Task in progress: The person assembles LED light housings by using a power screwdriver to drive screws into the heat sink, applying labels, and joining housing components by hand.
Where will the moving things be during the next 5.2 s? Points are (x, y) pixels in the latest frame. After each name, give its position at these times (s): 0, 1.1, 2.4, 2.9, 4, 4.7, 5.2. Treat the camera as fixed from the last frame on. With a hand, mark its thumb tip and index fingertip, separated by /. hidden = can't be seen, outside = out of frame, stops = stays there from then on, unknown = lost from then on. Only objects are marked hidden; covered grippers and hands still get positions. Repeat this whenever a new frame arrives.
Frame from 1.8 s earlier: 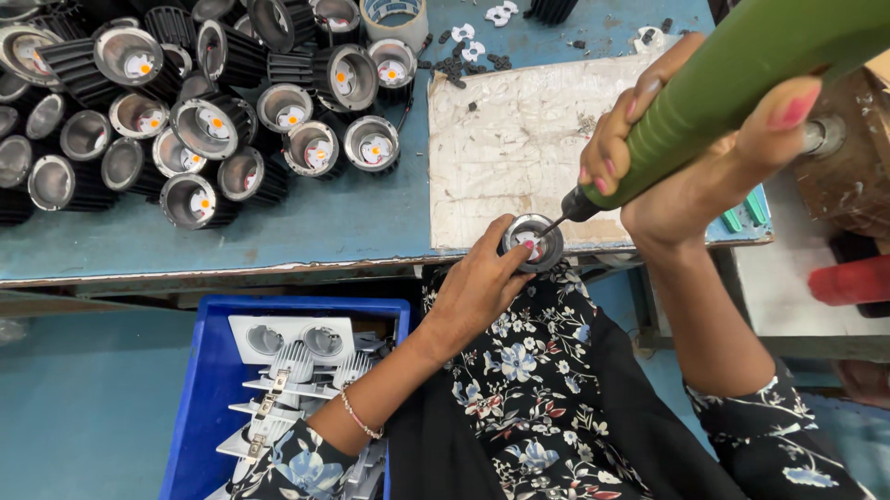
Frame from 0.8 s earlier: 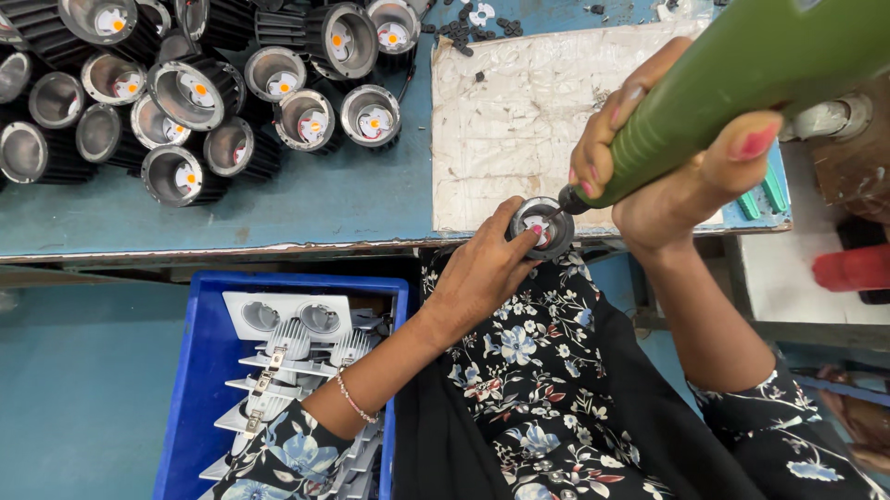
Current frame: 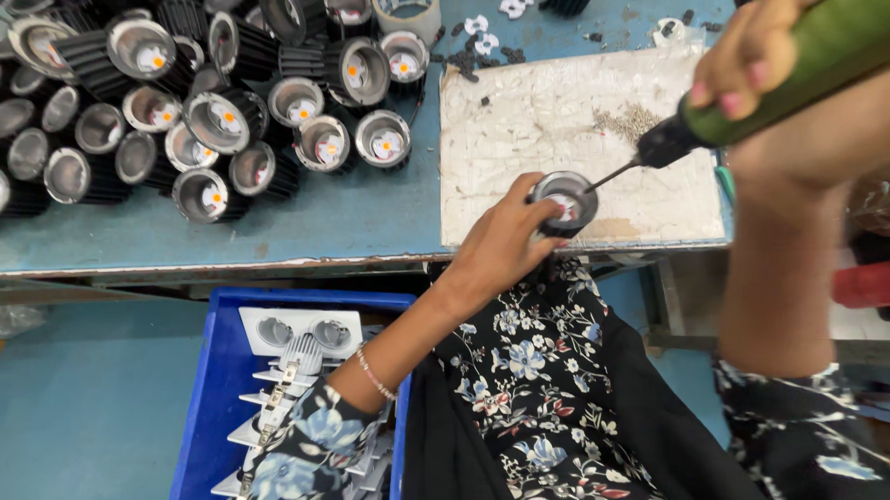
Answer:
green power screwdriver: (793, 67) outside (867, 113) (821, 114) (831, 122) (873, 145) (821, 166)
black finned LED housing with wire: (563, 204) (578, 180) (578, 180) (578, 180) (578, 180) (556, 176) (560, 218)
left hand: (559, 246)/(554, 211) (498, 103)/(496, 101) (579, 241)/(575, 239) (582, 247)/(582, 239) (582, 215)/(565, 109) (584, 201)/(540, 143) (596, 232)/(537, 186)
right hand: outside/(780, 58) outside/(860, 112) outside/(844, 149) outside/(767, 101) outside/(829, 114) outside outside/(861, 170)

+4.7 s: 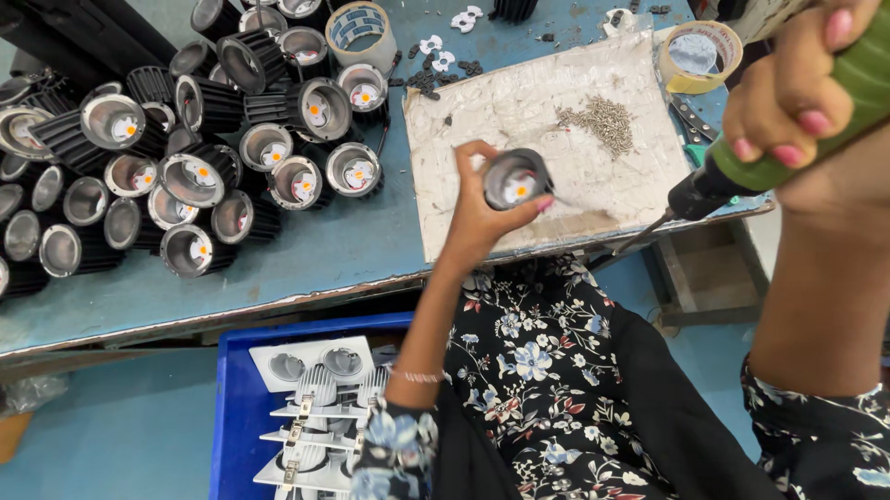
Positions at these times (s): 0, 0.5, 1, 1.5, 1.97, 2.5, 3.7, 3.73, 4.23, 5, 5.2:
green power screwdriver: (820, 111) (773, 139) (678, 122) (667, 119) (649, 111) (615, 111) (608, 90) (608, 91) (602, 91) (586, 108) (593, 104)
black finned LED housing with wire: (517, 182) (530, 222) (534, 222) (534, 219) (533, 217) (533, 215) (524, 213) stops
left hand: (549, 203)/(499, 150) (569, 230)/(501, 193) (548, 254)/(533, 220) (531, 251)/(522, 225) (522, 247)/(515, 233) (521, 240)/(515, 226) (543, 242)/(520, 215) stops
right hand: outside/(843, 81) (848, 93)/(815, 138) (759, 130)/(662, 130) (763, 139)/(654, 114) (748, 134)/(634, 118) (663, 148)/(583, 115) (671, 112)/(585, 102) (676, 113)/(586, 102) (676, 106)/(575, 101) (606, 98)/(598, 75) (561, 92)/(571, 81)

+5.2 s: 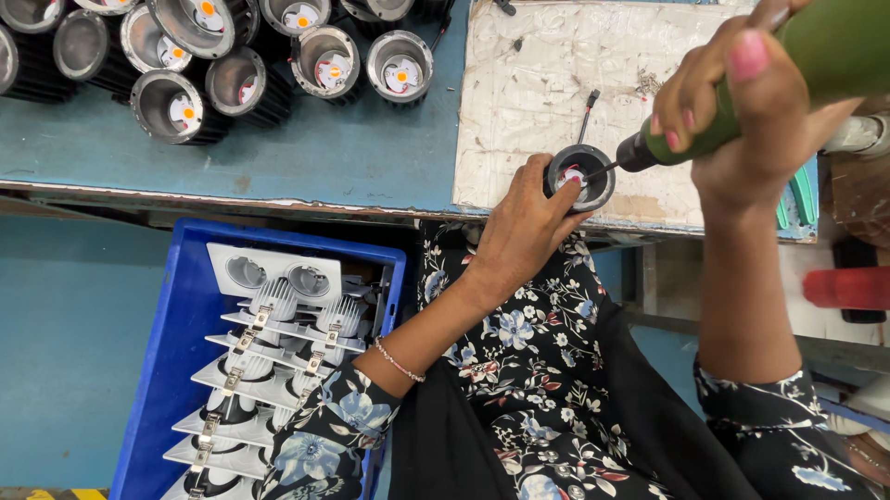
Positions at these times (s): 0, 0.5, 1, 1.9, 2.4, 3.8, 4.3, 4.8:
green power screwdriver: (779, 76) (789, 69) (821, 58) (839, 66) (837, 75) hidden hidden hidden
black finned LED housing with wire: (580, 178) (580, 181) (578, 178) (582, 197) (581, 195) (582, 200) (607, 221) (605, 220)
left hand: (586, 216)/(575, 182) (586, 216)/(575, 181) (587, 214)/(574, 171) (590, 230)/(587, 158) (592, 227)/(582, 158) (597, 228)/(591, 160) (601, 251)/(611, 169) (592, 209)/(593, 170)
right hand: (756, 47)/(755, 40) (722, 106)/(736, 68) (812, 51)/(795, 50) (723, 101)/(752, 65) (673, 109)/(712, 85) unknown

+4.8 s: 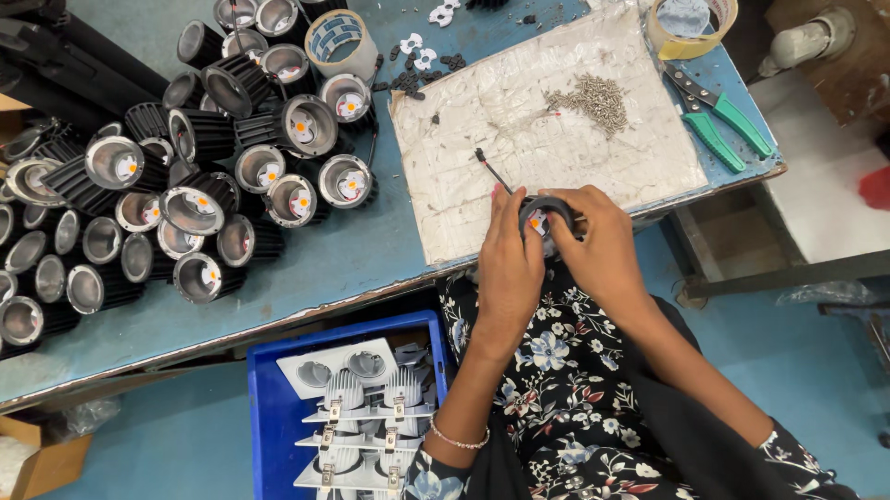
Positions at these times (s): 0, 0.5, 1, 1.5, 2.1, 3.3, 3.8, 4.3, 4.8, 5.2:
black finned LED housing with wire: (547, 225) (540, 226) (540, 229) (535, 214) (558, 191) (553, 193) stops
small black plastic clip: hidden hidden hidden hidden hidden hidden hidden (413, 97) (544, 145) (552, 175)
left hand: (530, 221)/(519, 188) (521, 223)/(514, 191) (526, 228)/(508, 190) (560, 222)/(517, 177) (557, 228)/(538, 157) (557, 221)/(551, 170) (566, 220)/(556, 192) (565, 221)/(551, 185) (560, 224)/(551, 204) (557, 223)/(551, 206)
right hand: (551, 215)/(546, 192) (547, 215)/(540, 191) (551, 217)/(542, 190) (559, 223)/(566, 180) (557, 221)/(561, 157) (566, 226)/(570, 213) (535, 121)/(526, 117) (425, 105)/(428, 97) (551, 146)/(551, 133) (571, 193)/(568, 180)

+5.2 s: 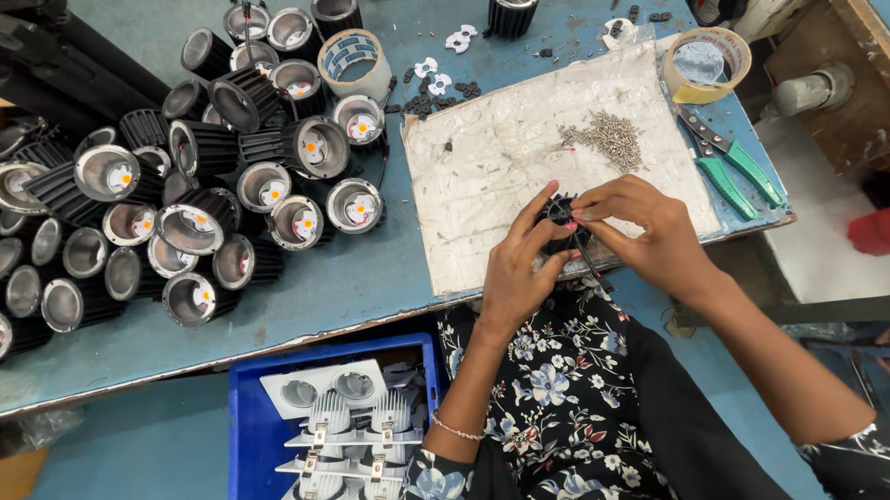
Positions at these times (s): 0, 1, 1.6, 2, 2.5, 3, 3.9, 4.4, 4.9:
left hand: (570, 255)/(565, 238) (561, 220)/(564, 211) stops
right hand: (586, 227)/(584, 214) (595, 236)/(580, 220) (602, 110)/(605, 102) (603, 111)/(609, 110) (643, 100)/(644, 93) outside (675, 52)/(687, 49) (671, 58)/(675, 51) unknown

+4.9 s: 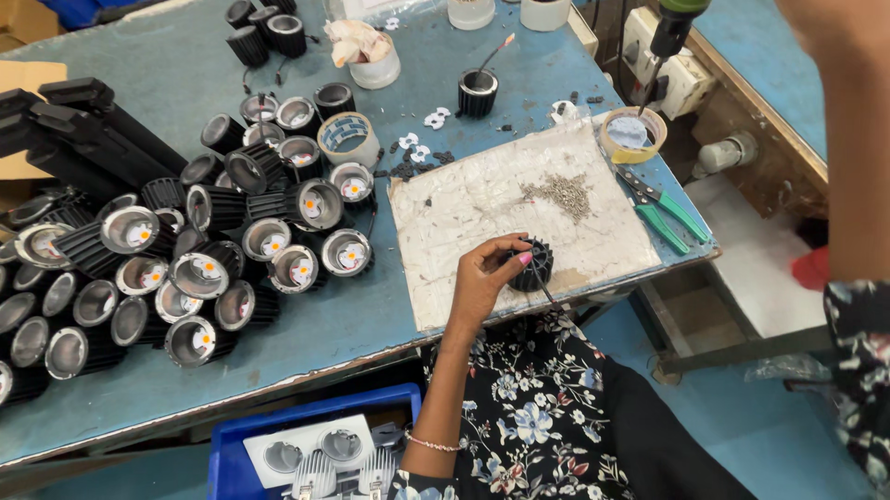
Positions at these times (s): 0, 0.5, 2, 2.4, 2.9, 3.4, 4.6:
green power screwdriver: (679, 14) (654, 83) (572, 135) (557, 136) (557, 125) (554, 125) (804, 128)
left hand: (526, 258)/(527, 248) (520, 257)/(521, 244) (522, 254)/(523, 241) (533, 279)/(522, 247) (532, 277)/(519, 250) (529, 278)/(518, 251) (583, 205)/(581, 202)

